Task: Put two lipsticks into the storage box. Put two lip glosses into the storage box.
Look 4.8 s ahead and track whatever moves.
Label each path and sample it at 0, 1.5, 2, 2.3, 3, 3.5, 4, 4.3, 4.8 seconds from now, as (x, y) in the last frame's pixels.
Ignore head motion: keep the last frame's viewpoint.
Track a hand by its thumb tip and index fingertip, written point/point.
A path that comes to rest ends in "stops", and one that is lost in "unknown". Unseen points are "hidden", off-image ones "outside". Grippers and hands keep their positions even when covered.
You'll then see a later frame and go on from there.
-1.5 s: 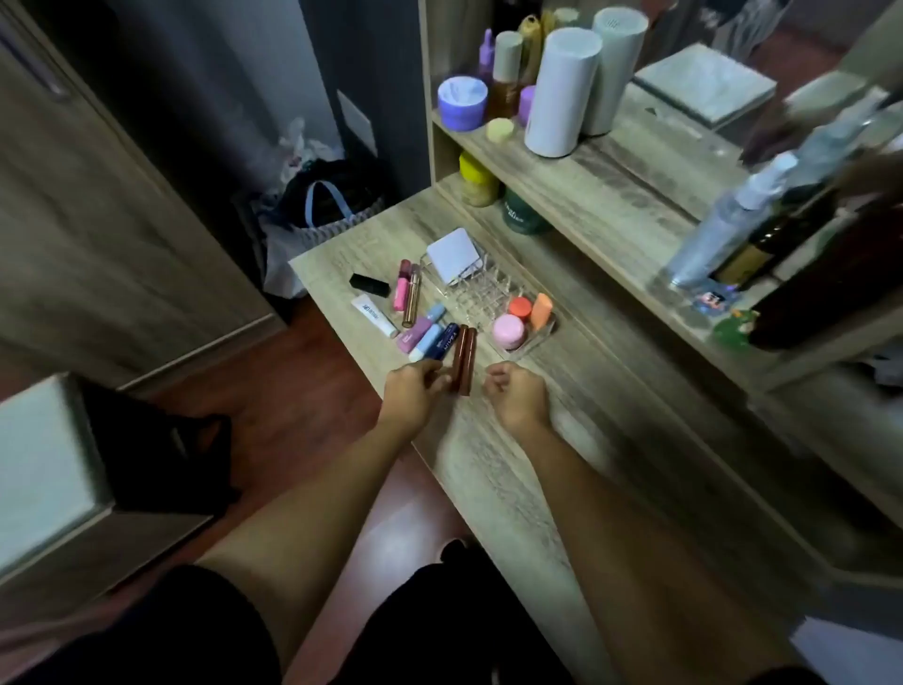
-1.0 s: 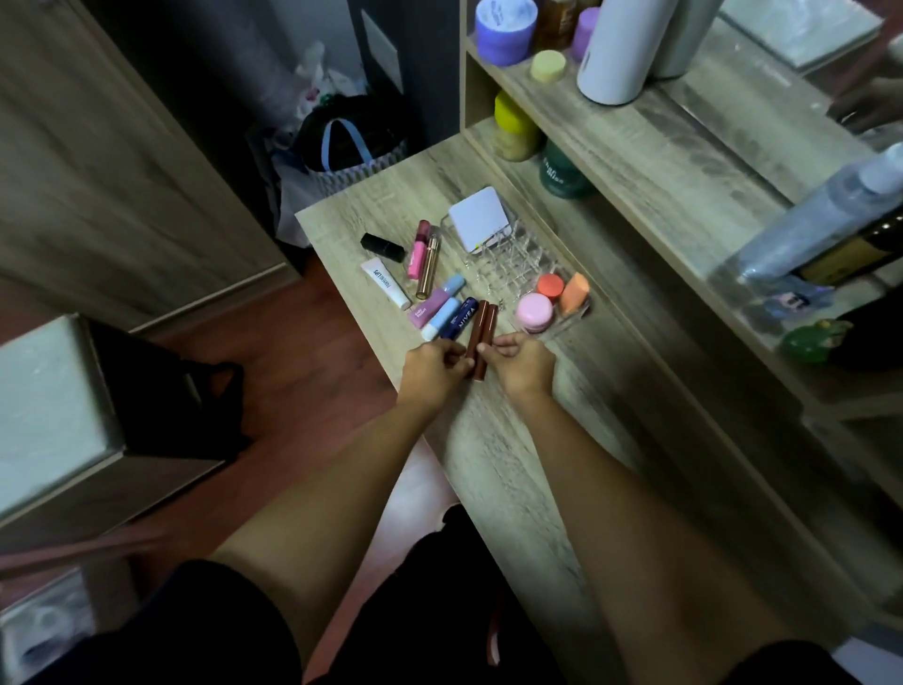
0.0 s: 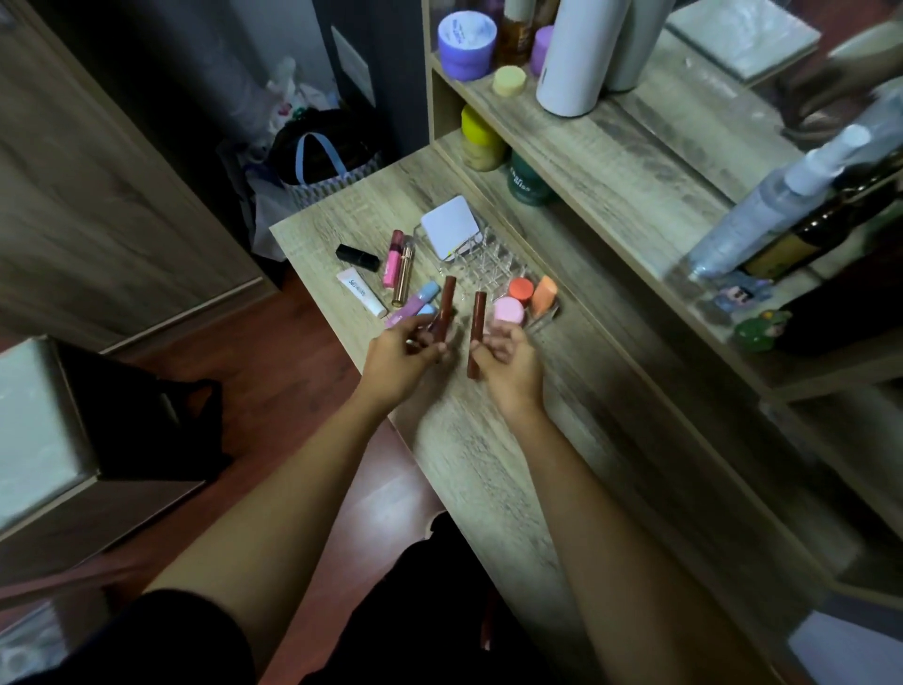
slim brown lipstick: (444, 309) (486, 215) stops
slim brown lipstick: (477, 335) (512, 233) (504, 235) stops
gold lip gloss with silver cap: (404, 274) (404, 274) (404, 274) (404, 274) (404, 274) (403, 263) (397, 261) (392, 247) (433, 214)
purple lip gloss with blue cap: (413, 305) (413, 305) (413, 305) (413, 305) (413, 305) (411, 309) (415, 295) (437, 270) (503, 245)
left hand: (441, 343)/(435, 317) (483, 228)/(487, 214) (464, 223)/(477, 198) (408, 218)/(412, 201) (400, 288)/(391, 286) (409, 288)/(390, 269) (395, 272)/(386, 272) (385, 253)/(390, 257) (450, 230)/(440, 221)
right hand: (477, 343)/(489, 321) (499, 249)/(506, 239) (507, 247)/(527, 225) (464, 253)/(478, 242) (444, 285)/(431, 282) (449, 288)/(436, 281) (443, 284)/(435, 276) (450, 260)/(445, 248) (528, 235)/(513, 208)

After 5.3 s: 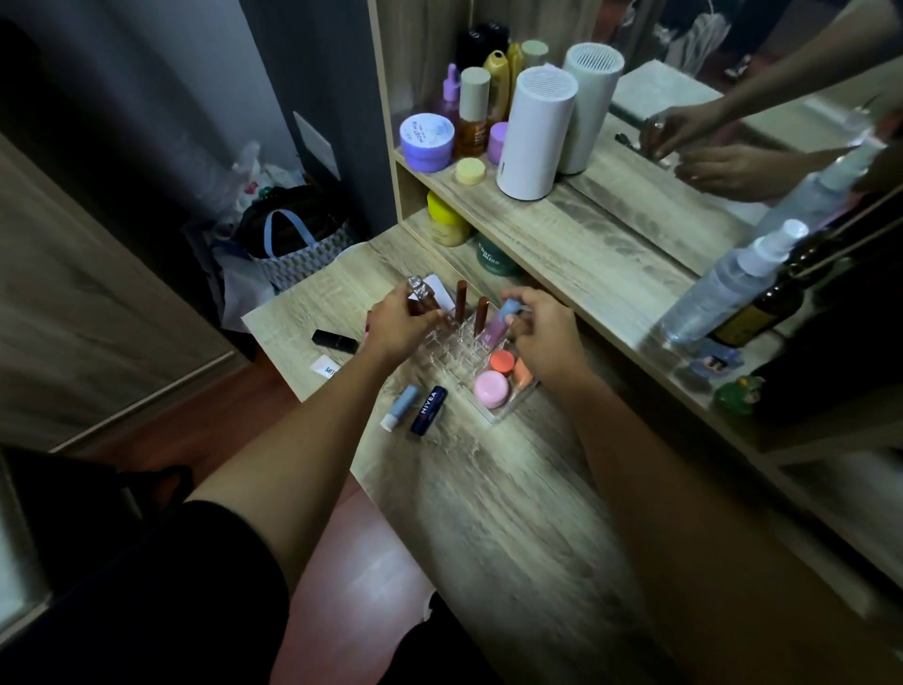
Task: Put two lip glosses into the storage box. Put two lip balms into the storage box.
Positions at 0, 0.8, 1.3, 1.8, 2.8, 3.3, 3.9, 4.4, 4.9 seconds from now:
gold lip gloss with silver cap: (423, 297) (450, 305) stops
light blue lip balm: (399, 407) (399, 407) (399, 407) (400, 406) (410, 371) (446, 336) (457, 337) stops
dark blue Nivea lip balm: (429, 410) (429, 410) (429, 410) (429, 409) (449, 398) (479, 349) stops
left hand: (444, 314)/(427, 295) (453, 320)/(441, 305) (445, 328)/(437, 305) (400, 396)/(395, 391) (410, 367)/(401, 352) (437, 342)/(435, 332) (450, 336)/(452, 322) stops
right hand: (517, 318)/(503, 293) (505, 332)/(496, 315) (498, 332)/(506, 308) (432, 407)/(439, 410) (450, 401)/(459, 387) (475, 361)/(483, 333) stops

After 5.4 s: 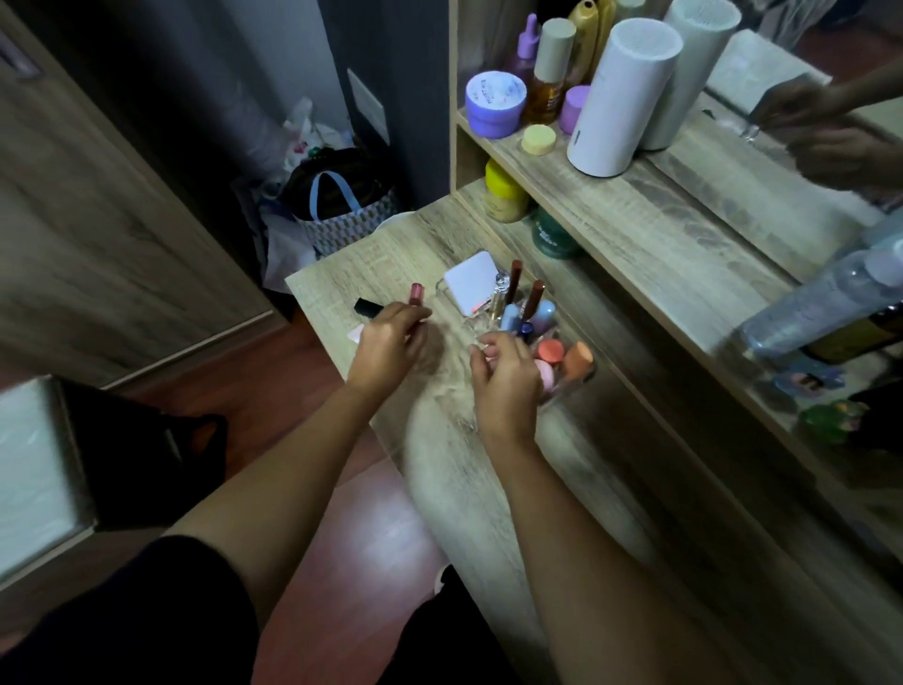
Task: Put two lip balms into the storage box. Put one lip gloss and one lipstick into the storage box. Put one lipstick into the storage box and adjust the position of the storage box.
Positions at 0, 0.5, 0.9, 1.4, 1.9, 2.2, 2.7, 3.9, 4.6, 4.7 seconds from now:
white squeeze tube of lip gloss: (356, 335) (368, 342) (370, 349) (421, 294) (462, 298) (469, 307) (471, 308) (481, 307) stops
pink lipstick: (415, 295) (401, 299) (407, 322) (476, 331) (488, 324) stops
black lipstick: (368, 308) (368, 308) (368, 308) (368, 308) (368, 308) (368, 308) (368, 308) (382, 315) (479, 345) (488, 346)
left hand: (422, 328)/(425, 315) (376, 330)/(351, 333) (392, 343)/(363, 338) (427, 294)/(419, 288) (464, 303)/(467, 290) (468, 310)/(472, 297) (465, 311)/(471, 294) (381, 330)/(381, 311) (465, 350)/(477, 329) (476, 351)/(493, 335)
right hand: (479, 348)/(482, 340) (404, 316)/(423, 318) (410, 349)/(424, 345) (472, 346)/(480, 336) (482, 336)/(490, 328) (484, 335)/(497, 326) (482, 333)/(502, 321) (417, 412)/(433, 366) (467, 443)/(478, 393) (470, 442)/(478, 392)

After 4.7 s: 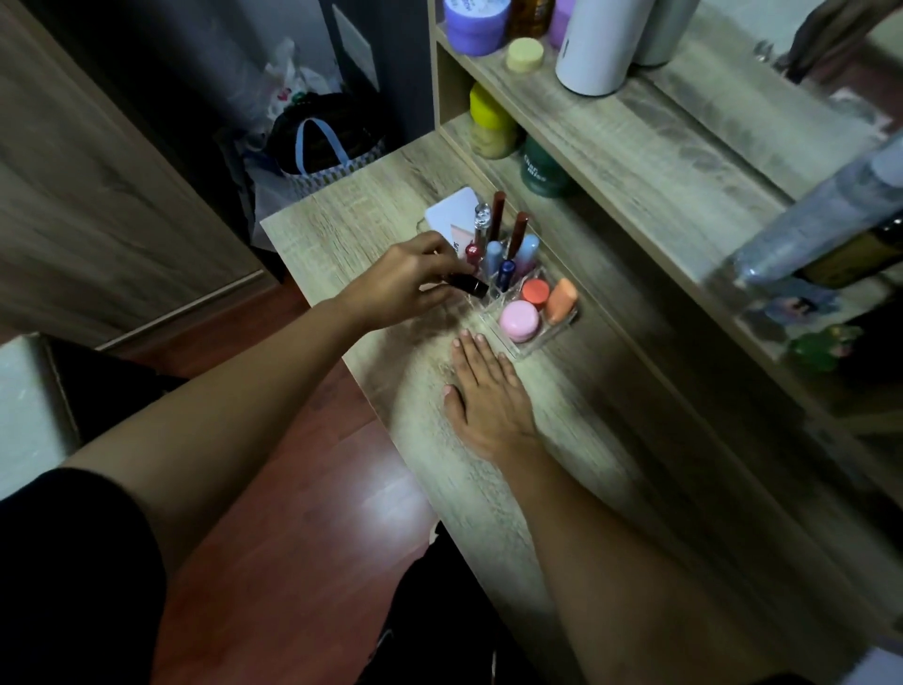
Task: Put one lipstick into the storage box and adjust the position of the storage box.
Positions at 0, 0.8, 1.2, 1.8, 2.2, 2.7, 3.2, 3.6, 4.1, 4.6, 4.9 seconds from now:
slim brown lipstick: (497, 216) (497, 216) (497, 216) (497, 216) (497, 216) (497, 216) (498, 220) (523, 259) (581, 348) (669, 431) (729, 463)
slim brown lipstick: (516, 236) (516, 236) (516, 236) (516, 236) (516, 236) (516, 236) (519, 240) (545, 279) (605, 373) (697, 461) (759, 496)
gold lip gloss with silver cap: (481, 225) (481, 225) (481, 225) (481, 225) (481, 225) (481, 225) (483, 229) (508, 271) (569, 368) (663, 456) (726, 493)
purple lip gloss with blue cap: (526, 254) (526, 254) (526, 254) (526, 254) (526, 254) (526, 254) (527, 259) (554, 299) (613, 395) (703, 483) (763, 519)
light blue lip balm: (492, 258) (492, 258) (492, 258) (492, 258) (492, 258) (492, 258) (495, 261) (517, 299) (572, 390) (656, 473) (713, 506)
dark blue Nivea lip balm: (505, 274) (505, 274) (505, 274) (505, 274) (505, 274) (505, 274) (506, 277) (531, 319) (589, 413) (673, 499) (731, 534)
white squeeze tube of lip gloss: (460, 240) (460, 240) (460, 240) (460, 240) (460, 240) (460, 240) (461, 249) (485, 292) (545, 399) (635, 491) (700, 531)
pink lipstick: (473, 256) (473, 256) (473, 256) (473, 256) (473, 256) (473, 256) (473, 267) (498, 310) (557, 414) (647, 508) (711, 547)
black lipstick: (467, 284) (486, 291) (489, 293) (487, 289) (487, 289) (487, 289) (488, 293) (510, 334) (565, 429) (647, 515) (703, 550)
clear plastic storage box: (497, 274) (497, 274) (497, 274) (497, 274) (497, 274) (496, 274) (495, 278) (518, 316) (570, 404) (646, 481) (698, 511)
left hand: (454, 288)/(472, 271) (481, 285)/(499, 272) (484, 283)/(503, 273) (461, 283)/(469, 273) (410, 249)/(401, 238) (403, 262)/(406, 221) (404, 267)/(429, 233) (419, 295)/(449, 269) (461, 368)/(490, 342) (526, 434)/(560, 397) (576, 466)/(597, 415)
right hand: (452, 386)/(460, 336) (450, 392)/(464, 343) (452, 391)/(465, 343) (450, 384)/(464, 344) (490, 351)/(553, 340) (496, 338)/(571, 330) (502, 341)/(570, 330) (528, 385)/(598, 370) (581, 481)/(665, 465) (665, 570)/(762, 564) (718, 601)/(825, 600)

